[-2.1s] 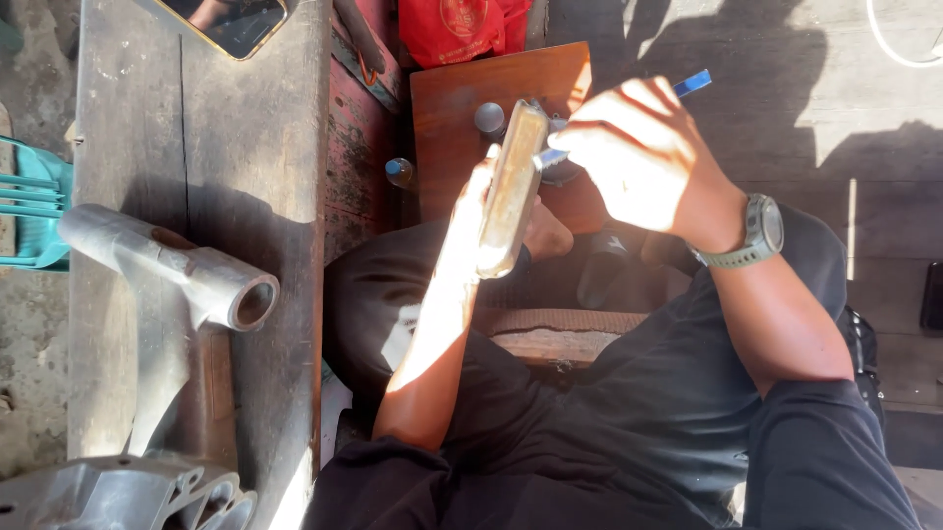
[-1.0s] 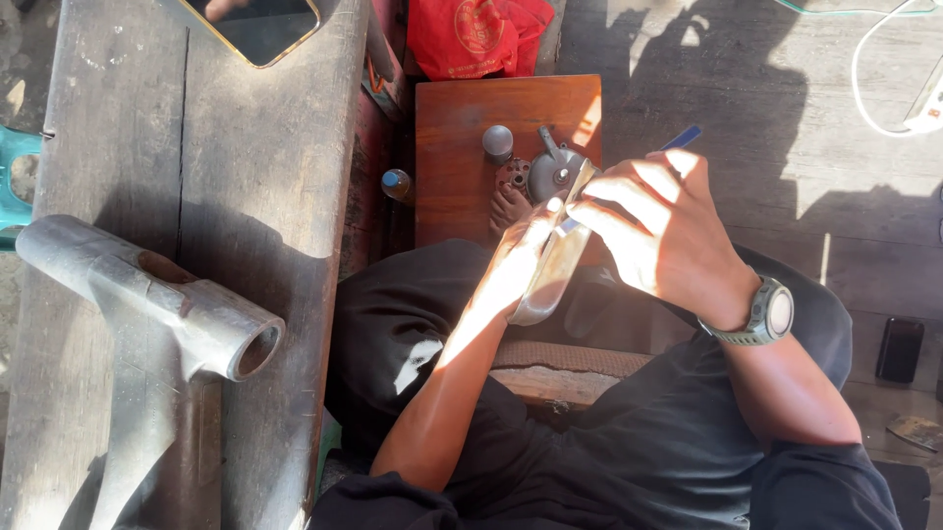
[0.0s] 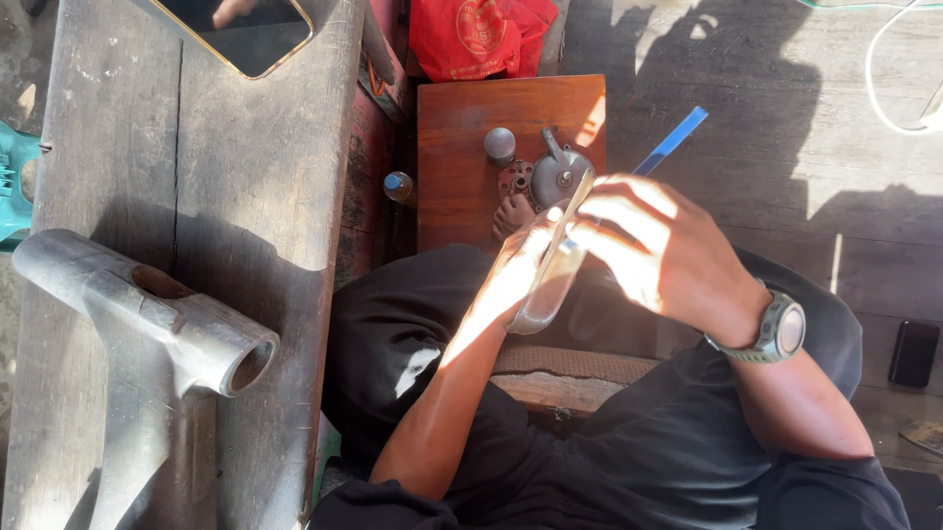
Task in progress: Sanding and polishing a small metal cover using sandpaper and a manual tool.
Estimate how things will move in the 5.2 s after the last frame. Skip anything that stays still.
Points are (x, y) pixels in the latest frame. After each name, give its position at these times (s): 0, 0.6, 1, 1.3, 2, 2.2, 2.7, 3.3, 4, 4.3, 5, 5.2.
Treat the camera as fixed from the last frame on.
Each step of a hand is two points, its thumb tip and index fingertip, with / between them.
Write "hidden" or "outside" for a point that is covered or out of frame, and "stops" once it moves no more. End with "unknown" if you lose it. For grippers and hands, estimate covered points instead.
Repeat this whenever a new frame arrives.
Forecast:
thin blue scraper blade: (634, 177) (622, 193) (622, 190) (616, 199) (615, 202) (634, 185) (639, 185) (623, 193) (614, 205) (635, 184) (631, 186) (605, 214)
left hand: (529, 218)/(497, 203) (530, 217)/(498, 202) (531, 216)/(500, 200) (533, 216)/(502, 198) (537, 212)/(507, 194) (541, 210)/(510, 191) (557, 242)/(563, 221) (554, 240)/(565, 220) (551, 235)/(569, 223) (554, 237)/(572, 224) (558, 237)/(579, 224) (558, 239)/(580, 224)
right hand: (608, 253)/(577, 220) (606, 274)/(568, 238) (601, 266)/(564, 230) (599, 282)/(564, 245) (594, 280)/(563, 249) (607, 255)/(579, 227) (602, 260)/(580, 230) (600, 270)/(566, 239) (602, 292)/(564, 258) (599, 259)/(576, 227) (599, 260)/(575, 225) (596, 294)/(556, 264)

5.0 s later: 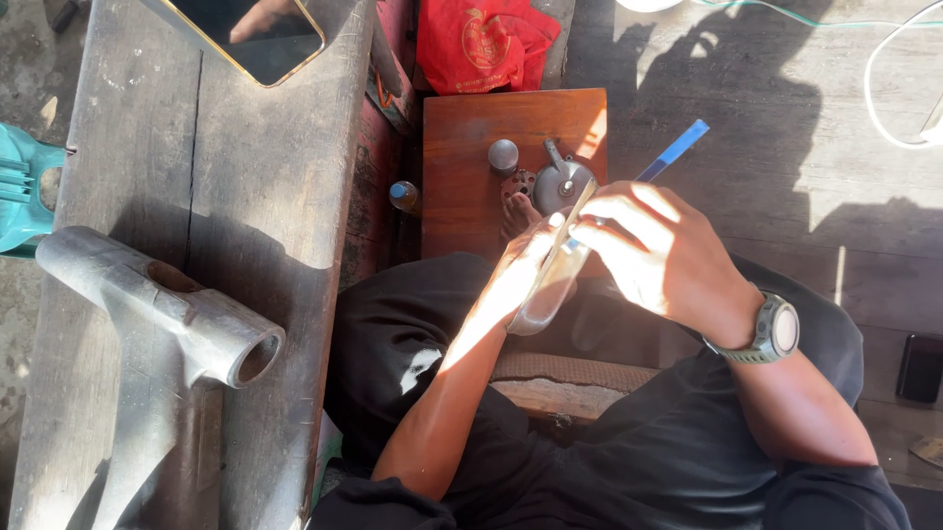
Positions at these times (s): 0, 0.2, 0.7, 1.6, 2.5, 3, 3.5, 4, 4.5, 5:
small metal cover with holes: (556, 261) (556, 262) (557, 261) (556, 263) (558, 261) (560, 265) (560, 261) (561, 260) (548, 246) (547, 244)
thin blue scraper blade: (635, 187) (608, 214) (610, 211) (628, 200) (643, 183) (638, 198) (625, 214) (614, 223) (628, 205) (643, 193)
left hand: (561, 240)/(582, 228) (562, 242)/(583, 227) (564, 240)/(586, 227) (569, 244)/(591, 231) (575, 247)/(595, 233) (579, 247)/(597, 233) (549, 221)/(541, 200) (561, 250)/(569, 225) (528, 213)/(559, 214) (513, 213)/(565, 216)
right hand: (603, 260)/(580, 225) (598, 293)/(560, 262) (596, 292)/(557, 258) (598, 266)/(571, 236) (598, 260)/(579, 229) (604, 277)/(576, 239) (603, 288)/(569, 254) (601, 298)/(565, 264) (601, 279)/(571, 244) (599, 264)/(583, 227)

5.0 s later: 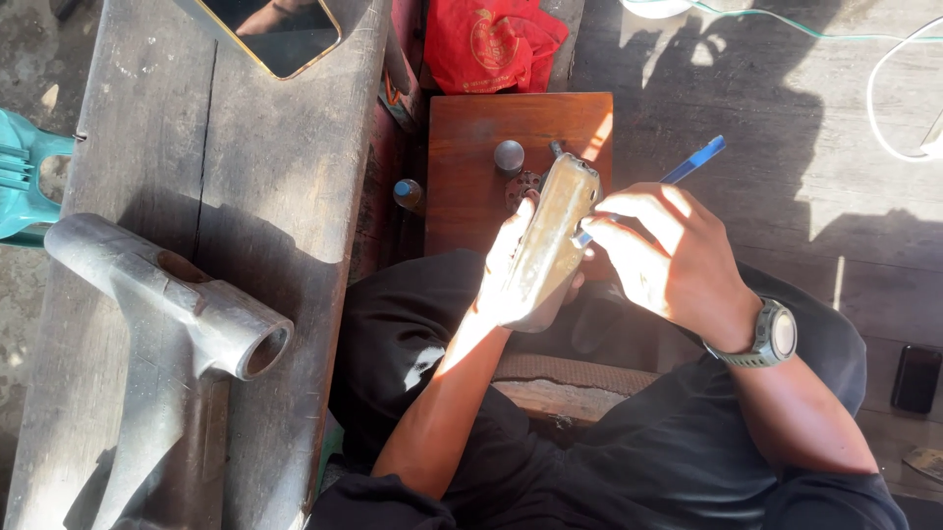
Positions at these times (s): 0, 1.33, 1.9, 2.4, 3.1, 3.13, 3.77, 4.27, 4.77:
small metal cover with holes: (551, 243) (551, 248) (562, 242) (556, 236) (561, 230) (558, 230) (552, 213) (548, 210) hidden
thin blue scraper blade: (650, 193) (674, 182) (682, 176) (664, 204) (661, 198) (658, 197) (647, 178) (632, 175) (646, 170)
left hand: (517, 211)/(569, 215) (522, 210)/(574, 201) (530, 208)/(589, 202) (607, 267)/(582, 211) (519, 220)/(556, 204) (515, 220)/(547, 207) (506, 181)/(554, 174) (512, 178)/(564, 179) unknown
right hand: (604, 264)/(589, 227) (624, 225)/(616, 195) (634, 227)/(622, 191) (619, 242)/(606, 214) (619, 237)/(605, 210) (616, 241)/(602, 211) (596, 206)/(593, 207) (587, 193)/(581, 200) (602, 184)/(601, 191)

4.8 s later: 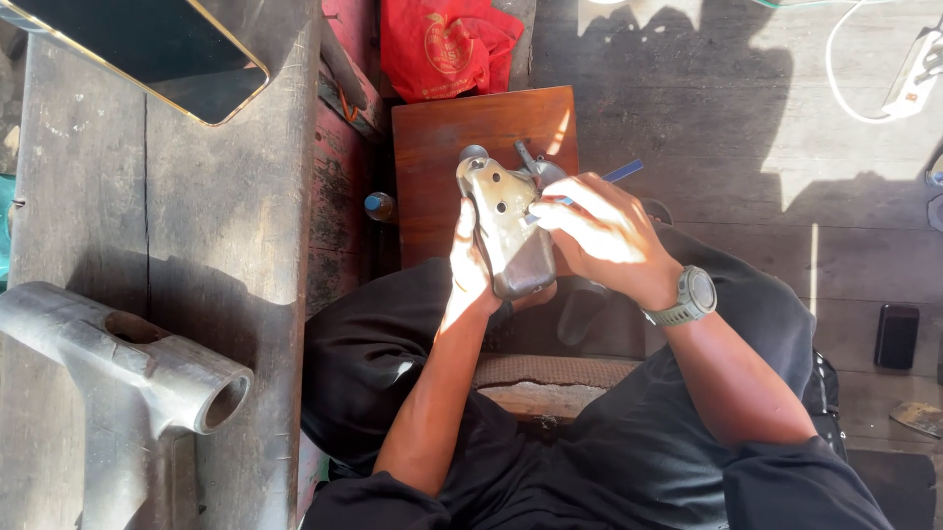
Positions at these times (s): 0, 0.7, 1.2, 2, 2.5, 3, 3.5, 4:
right hand: (544, 210)/(544, 216) (556, 207)/(548, 212) (545, 216)/(542, 225) (545, 218)/(537, 228) (539, 231)/(530, 241) (549, 220)/(542, 228) (560, 213)/(550, 221) (551, 224)/(540, 234)

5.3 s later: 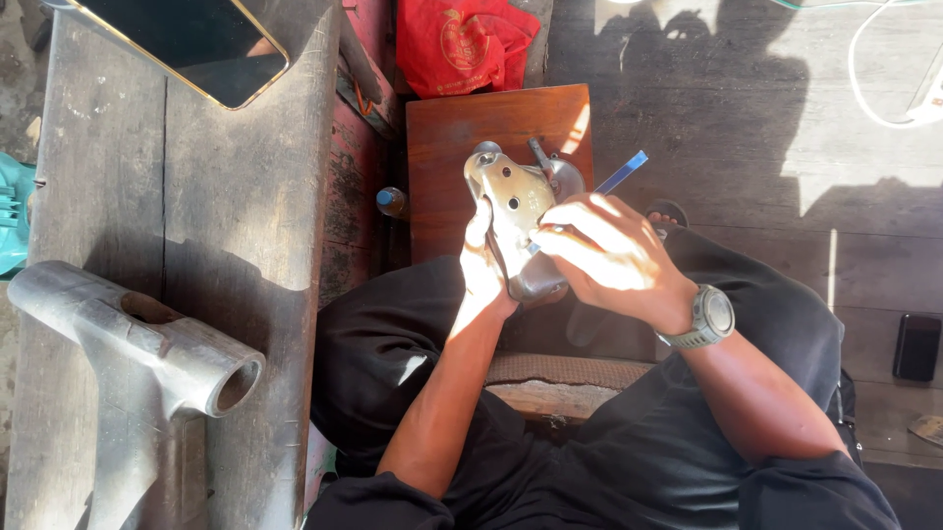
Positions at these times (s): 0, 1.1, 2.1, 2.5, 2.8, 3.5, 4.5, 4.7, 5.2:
small metal cover with holes: hidden (515, 224) (513, 223) (537, 218) (574, 213) (539, 212) (525, 213) stops
thin blue scraper blade: (588, 202) (583, 202) (574, 200) (595, 206) (630, 216) (599, 203) (594, 198) (600, 196) (596, 208)
right hand: (549, 227)/(550, 241) (540, 231)/(535, 240) (540, 225)/(530, 232) (554, 241)/(543, 245) (600, 255)/(580, 242) (573, 245)/(549, 233) (572, 242)/(546, 228) (571, 240)/(549, 225) (571, 251)/(545, 238)

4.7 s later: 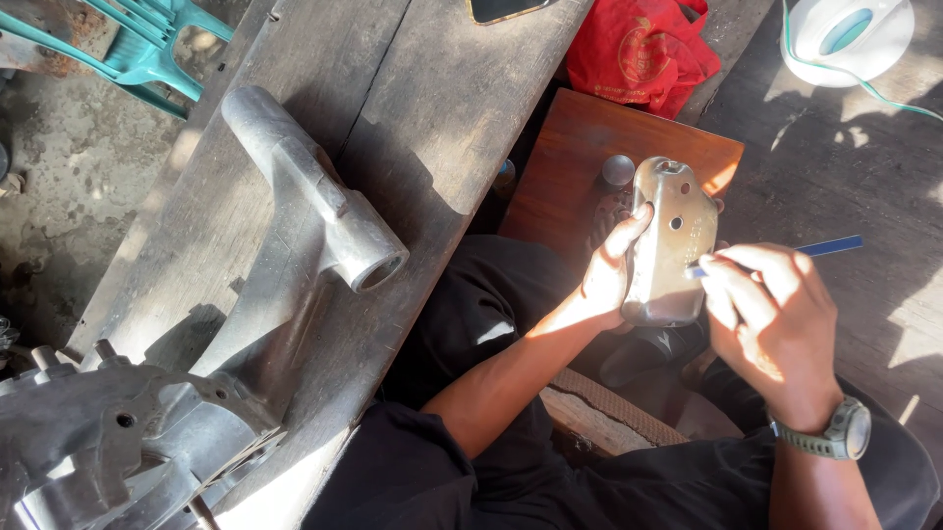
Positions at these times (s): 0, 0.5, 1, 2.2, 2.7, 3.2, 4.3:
thin blue scraper blade: (774, 258) (764, 267) (751, 270) (781, 260) (763, 271) (748, 268) (782, 257)
right hand: (714, 286)/(705, 262) (709, 296)/(696, 271) (702, 301)/(690, 279) (717, 295)/(713, 263) (703, 302)/(699, 276) (695, 303)/(690, 278) (719, 289)/(714, 260)

